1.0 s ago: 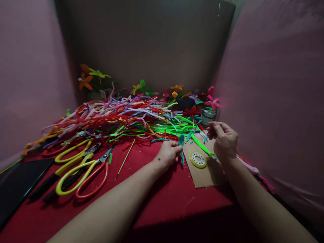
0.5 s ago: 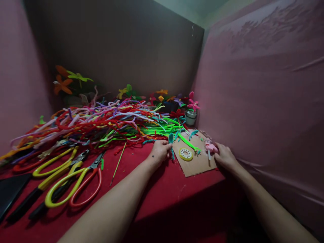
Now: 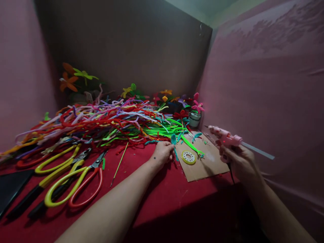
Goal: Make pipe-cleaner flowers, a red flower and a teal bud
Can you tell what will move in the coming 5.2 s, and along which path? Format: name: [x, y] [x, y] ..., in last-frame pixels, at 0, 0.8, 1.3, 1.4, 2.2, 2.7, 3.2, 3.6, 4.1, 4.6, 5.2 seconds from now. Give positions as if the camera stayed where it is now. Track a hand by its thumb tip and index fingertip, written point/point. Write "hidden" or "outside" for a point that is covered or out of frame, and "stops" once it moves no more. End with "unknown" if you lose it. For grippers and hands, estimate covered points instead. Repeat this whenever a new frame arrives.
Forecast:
teal pipe-cleaner petal: [174, 142] [168, 137] stops
pink hot glue gun: [209, 144] [192, 125] [197, 125] [197, 128] [193, 132] stops
left hand: [174, 146]/[174, 151] [168, 139]/[168, 146] stops

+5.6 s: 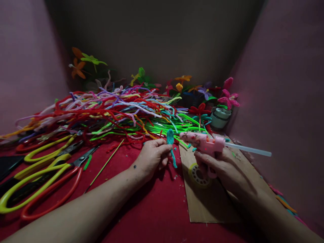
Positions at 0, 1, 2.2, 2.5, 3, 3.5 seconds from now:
right hand: [195, 153]/[197, 164] [194, 149]/[190, 155] [197, 150]/[192, 154] [197, 150]/[191, 157] [199, 153]/[197, 163] [196, 153]/[201, 168]

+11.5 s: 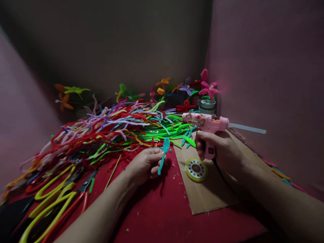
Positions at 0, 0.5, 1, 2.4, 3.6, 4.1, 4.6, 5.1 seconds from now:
teal pipe-cleaner petal: [166, 148] [168, 151] [168, 151] [166, 151] [161, 143] [165, 145] stops
pink hot glue gun: [211, 125] [219, 117] [230, 110] [242, 164] stops
teal pipe-cleaner petal: hidden hidden [207, 135] [210, 133] [177, 135] [176, 140] stops
left hand: [166, 153]/[162, 162] [169, 156]/[164, 164] [170, 156]/[164, 164] [168, 156]/[164, 163] [162, 147]/[158, 155] [166, 151]/[161, 160] stops
right hand: [199, 133]/[198, 140] [206, 124]/[206, 129] [218, 116]/[217, 121] [216, 130]/[214, 126] [177, 140]/[175, 141] [178, 144]/[171, 142] stops

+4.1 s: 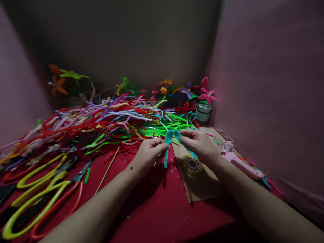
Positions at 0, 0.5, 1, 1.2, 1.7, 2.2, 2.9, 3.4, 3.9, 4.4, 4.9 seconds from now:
teal pipe-cleaner petal: [178, 136] [177, 137] [176, 138] [176, 138] [175, 139] [174, 140] [172, 140] [172, 140] [172, 141] [170, 145] [172, 146]
left hand: [169, 145]/[164, 153] [169, 146]/[165, 154] [171, 146]/[166, 154] [171, 147]/[166, 155] [171, 148]/[167, 156] [172, 148]/[167, 157] [170, 146]/[169, 152] [171, 146]/[166, 156] [172, 150]/[173, 152] [166, 140]/[163, 136] [168, 144]/[169, 144]
right hand: [180, 140]/[173, 137] [179, 139]/[172, 138] [178, 141]/[172, 139] [177, 141]/[171, 141] [176, 142]/[175, 147] [174, 142]/[174, 147] [169, 148]/[173, 148] [171, 148]/[174, 150] [170, 149]/[170, 149] [169, 149]/[173, 153] [171, 148]/[175, 154]

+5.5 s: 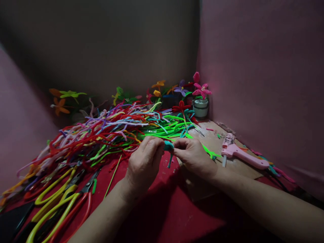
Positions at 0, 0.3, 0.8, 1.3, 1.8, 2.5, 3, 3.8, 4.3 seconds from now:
left hand: [163, 147]/[166, 150] [163, 147]/[167, 150] [160, 146]/[163, 149] [161, 149]/[167, 153] [154, 148]/[163, 151] [158, 146]/[163, 150] [159, 147]/[164, 151] [159, 149]/[167, 152] [158, 152]/[170, 152]
right hand: [169, 149]/[170, 153] [168, 153]/[170, 154] [167, 151]/[167, 158] [169, 154]/[170, 160] [175, 149]/[169, 157] [175, 147]/[172, 148] [174, 148]/[171, 151] [176, 147]/[172, 151] [178, 145]/[173, 147]

